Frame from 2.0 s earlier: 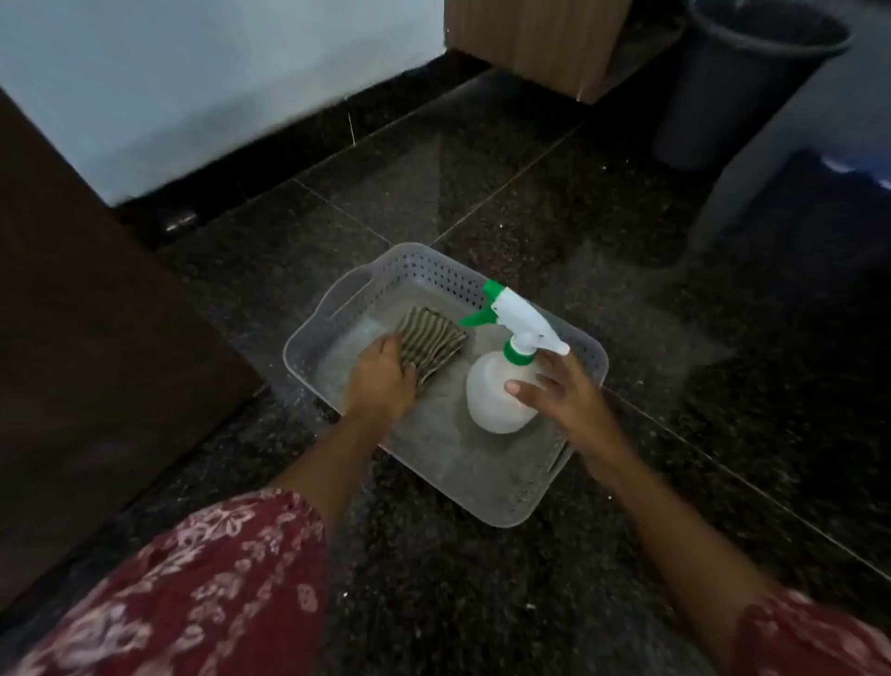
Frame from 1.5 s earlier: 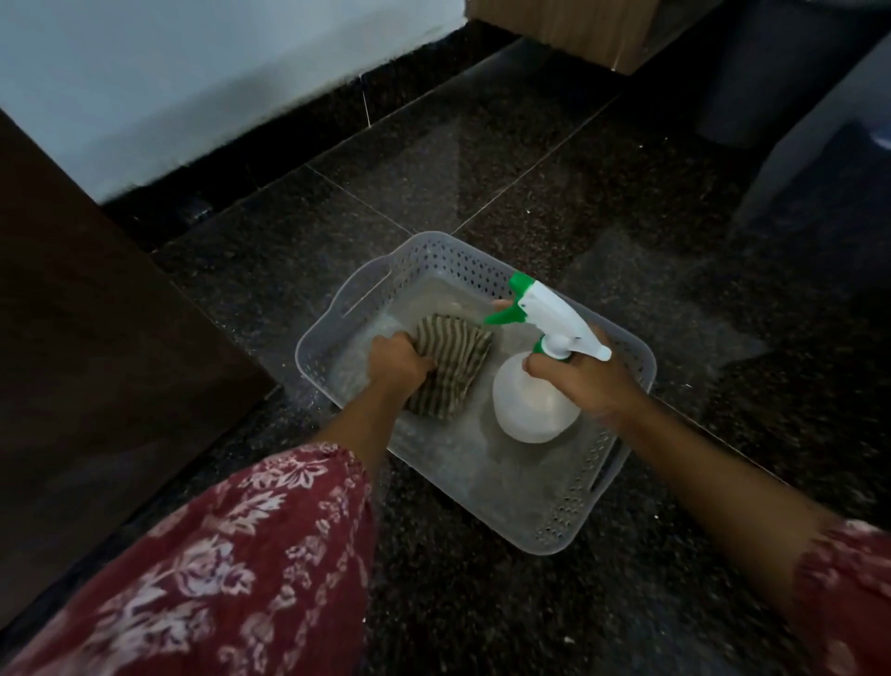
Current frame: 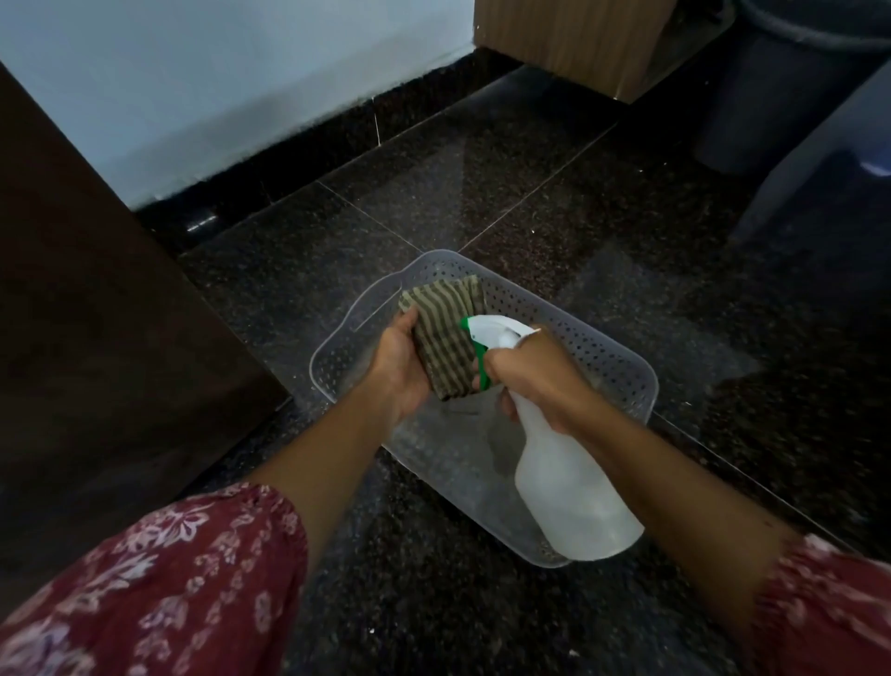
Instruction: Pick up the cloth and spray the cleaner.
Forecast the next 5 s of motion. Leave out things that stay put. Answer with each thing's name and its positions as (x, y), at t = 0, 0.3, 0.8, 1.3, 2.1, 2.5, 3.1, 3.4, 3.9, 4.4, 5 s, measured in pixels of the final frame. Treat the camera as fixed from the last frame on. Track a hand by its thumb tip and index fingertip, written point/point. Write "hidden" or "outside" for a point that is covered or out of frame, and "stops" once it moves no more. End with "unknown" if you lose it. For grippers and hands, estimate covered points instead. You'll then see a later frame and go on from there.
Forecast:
green striped cloth: (445, 336) (444, 337) (446, 344) (444, 333) (454, 326) (456, 320) (464, 325) (469, 334) (460, 309) (448, 296) (458, 319)
white spray bottle with green nozzle: (550, 443) (550, 442) (553, 437) (561, 448) (591, 452) (582, 442) (595, 452) (578, 439) (594, 459) (592, 468) (565, 391)
left hand: (416, 311)/(460, 315) (412, 310)/(455, 314) (415, 315)/(441, 314) (411, 306)/(439, 306) (421, 300)/(458, 305) (427, 295)/(465, 301) (430, 299)/(461, 303) (443, 303)/(465, 298) (420, 287)/(445, 283) (412, 284)/(434, 277) (417, 291)/(448, 292)
right hand: (494, 367)/(482, 344) (497, 365)/(491, 337) (498, 360)/(501, 340) (500, 374)/(500, 348) (531, 377)/(517, 360) (518, 354)/(522, 349) (544, 369)/(524, 356) (522, 358)/(508, 343) (538, 376)/(533, 347) (520, 377)/(512, 387) (541, 336)/(520, 306)

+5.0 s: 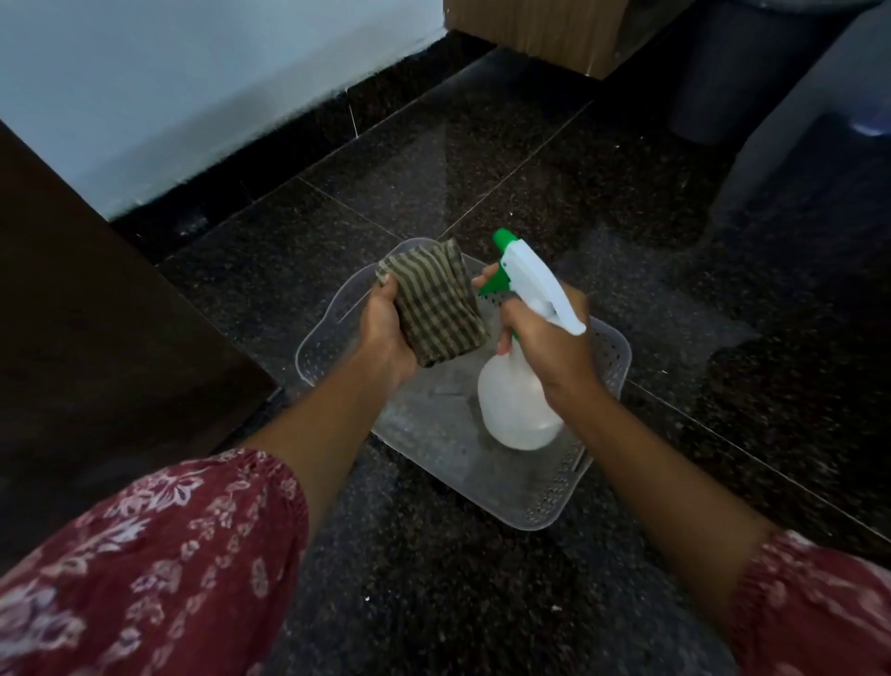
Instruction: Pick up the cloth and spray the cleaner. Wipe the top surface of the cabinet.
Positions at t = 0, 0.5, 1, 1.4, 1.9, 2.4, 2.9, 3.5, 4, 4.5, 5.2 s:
green striped cloth: (434, 302) (434, 312) (428, 275) (3, 151) hidden hidden hidden hidden hidden hidden hidden
white spray bottle with green nozzle: (525, 361) (523, 374) (505, 443) (505, 443) (505, 443) (505, 443) hidden hidden hidden hidden hidden
left hand: (391, 278)/(423, 278) (396, 287)/(419, 285) (386, 218)/(396, 230) outside unknown
right hand: (506, 313)/(484, 284) (485, 360)/(514, 313) (515, 234)/(561, 189) outside/(47, 118) unknown

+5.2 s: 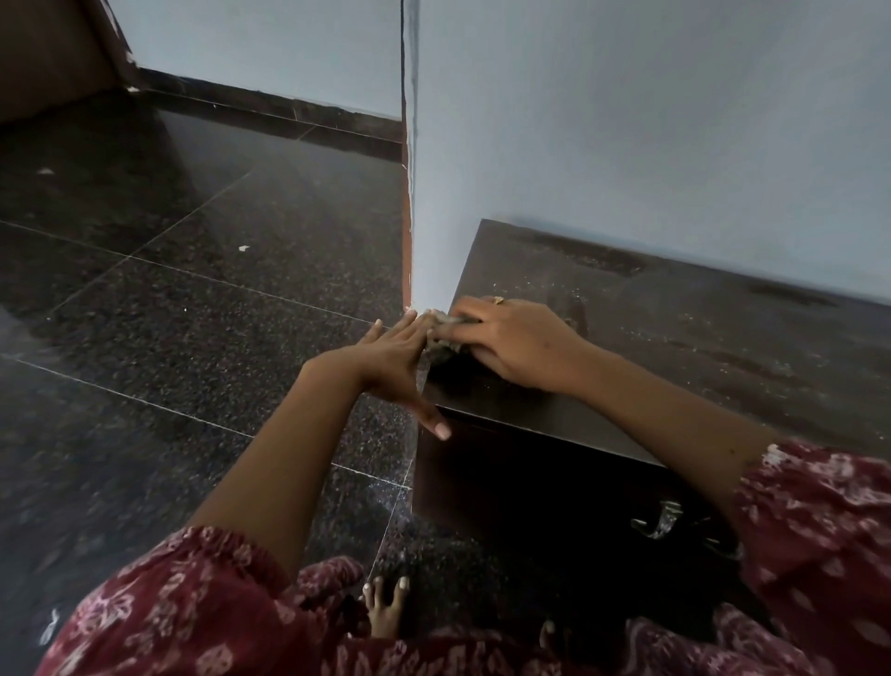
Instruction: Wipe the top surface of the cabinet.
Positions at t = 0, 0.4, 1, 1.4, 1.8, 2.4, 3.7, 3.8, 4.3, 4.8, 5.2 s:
green striped cloth: (457, 342) (480, 243) (489, 279) (494, 390) (515, 343) (536, 238) (570, 327) (563, 294) (577, 258) (592, 380) (647, 431)
left hand: (444, 436)/(437, 311) (475, 391)/(450, 299) (469, 299)/(456, 276) (474, 306)/(469, 290) (481, 289)/(474, 276) (510, 318)/(485, 278) (529, 330)/(509, 288) (532, 332)/(511, 287) (532, 332)/(510, 286) (542, 336)/(528, 291) (574, 351)/(553, 307)
right hand: (461, 340)/(430, 326) (480, 237)/(463, 227) (494, 271)/(476, 254) (506, 395)/(472, 376) (528, 340)/(496, 325) (543, 231)/(530, 222) (572, 320)/(548, 304) (567, 289)/(544, 274) (582, 248)/(569, 240) (603, 381)/(575, 356) (667, 434)/(625, 409)

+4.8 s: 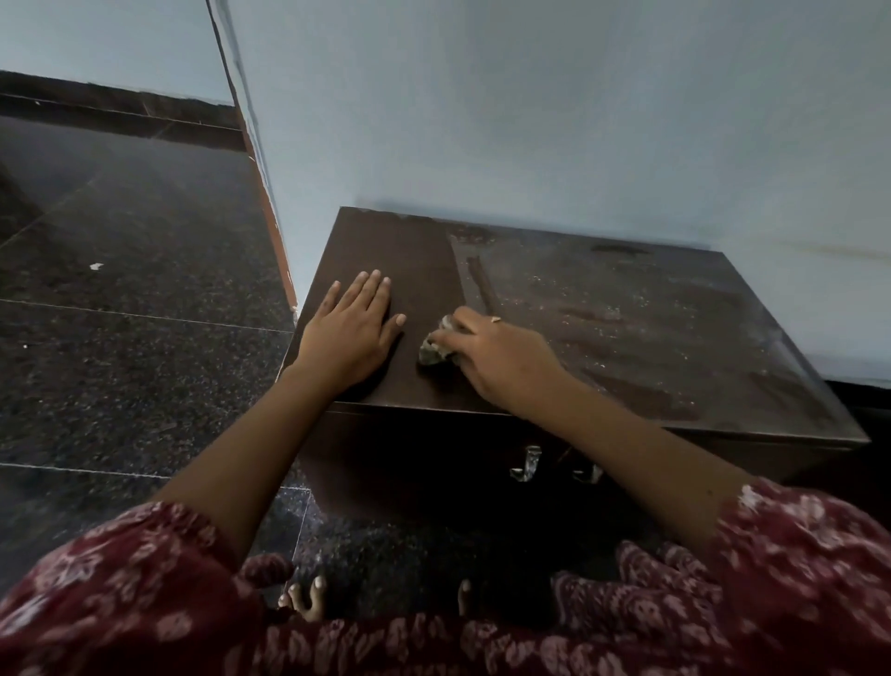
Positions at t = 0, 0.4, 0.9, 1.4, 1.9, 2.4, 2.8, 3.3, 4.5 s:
green striped cloth: (445, 348) (494, 386) (457, 255) (478, 253) (510, 363) (534, 341) (499, 246) (530, 276) (543, 263)
left hand: (399, 314)/(383, 272) (430, 323)/(410, 285) (437, 307)/(419, 272) (435, 313)/(415, 279) (453, 315)/(429, 282) (472, 316)/(449, 281) (473, 316)/(451, 278) (479, 318)/(467, 282) (540, 333)/(527, 293)
right hand: (454, 347)/(428, 328) (509, 385)/(474, 370) (464, 246)/(446, 240) (485, 248)/(474, 238) (522, 370)/(496, 351) (546, 336)/(516, 321) (508, 236)/(490, 227) (540, 275)/(520, 265) (555, 256)/(533, 245)

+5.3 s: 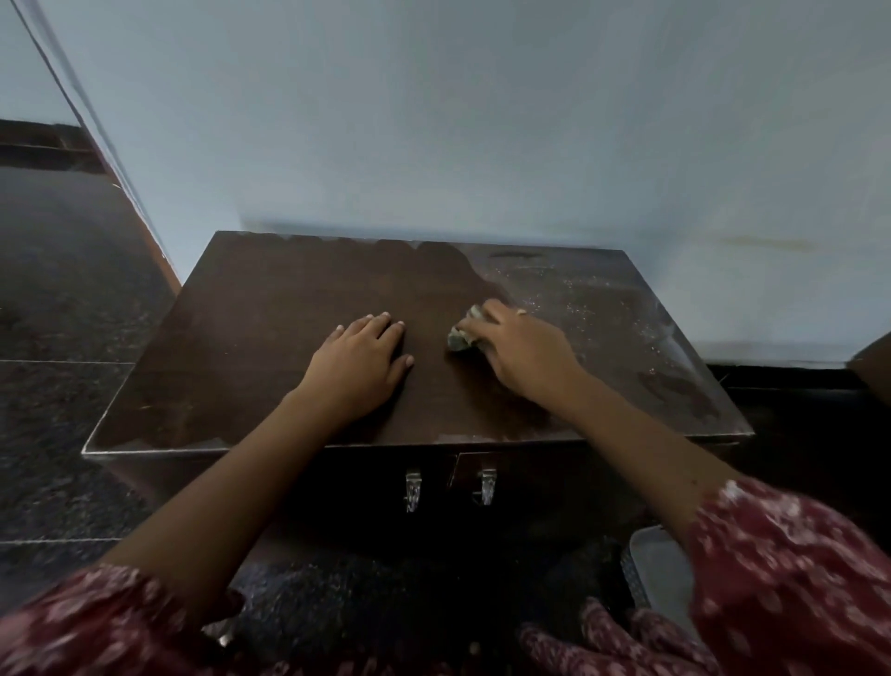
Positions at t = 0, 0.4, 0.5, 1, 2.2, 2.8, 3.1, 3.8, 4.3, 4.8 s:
green striped cloth: (468, 333) (515, 409) (517, 403) (477, 289) (553, 400) (543, 315) (522, 252) (578, 334) (632, 383) (552, 263)
left hand: (412, 352)/(403, 314) (458, 374)/(446, 327) (461, 371)/(448, 324) (467, 367)/(455, 317) (496, 375)/(483, 329) (522, 355)/(496, 328) (528, 351)/(507, 310) (526, 353)/(506, 324) (553, 357)/(530, 329) (549, 322)/(534, 308)
right hand: (480, 340)/(458, 321) (534, 418)/(502, 401) (541, 413)/(510, 397) (486, 283)/(467, 271) (578, 406)/(544, 391) (556, 309)/(530, 297) (532, 253)/(512, 240) (594, 342)/(567, 321) (653, 387)/(620, 372) (561, 266)/(550, 251)

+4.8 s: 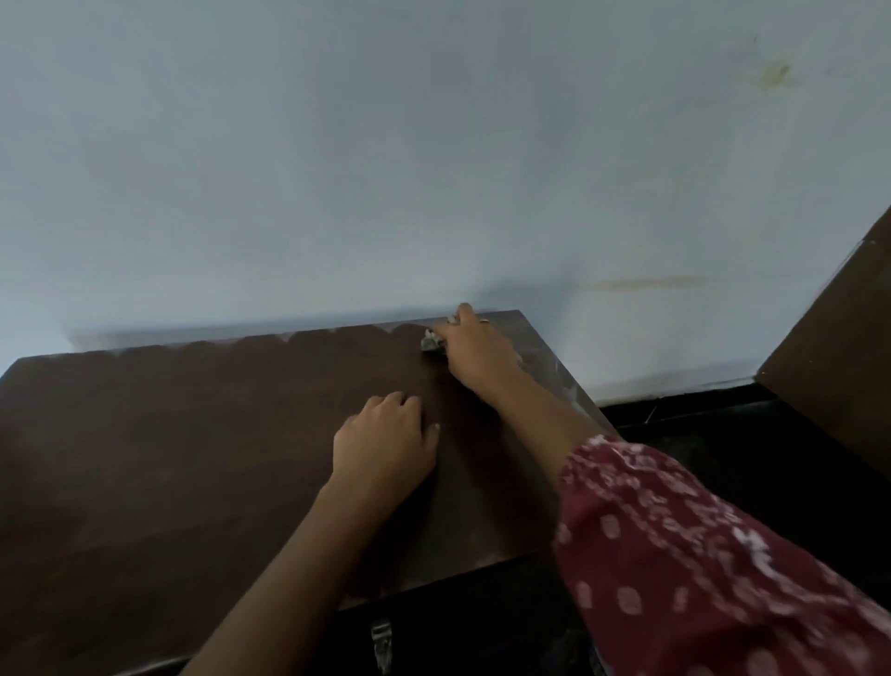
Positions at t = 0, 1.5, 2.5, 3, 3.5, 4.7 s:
green striped cloth: (440, 339) (587, 371) (543, 333) (622, 418) (519, 412) (447, 359)
left hand: (437, 412)/(423, 395) (553, 394)/(578, 350) (529, 343)/(532, 327) (597, 440)/(603, 428) (498, 433)/(506, 424) (420, 382)/(442, 339)
right hand: (449, 340)/(437, 325) (583, 389)/(586, 352) (537, 353)/(533, 319) (615, 458)/(612, 405) (513, 463)/(513, 403) (450, 399)/(445, 352)

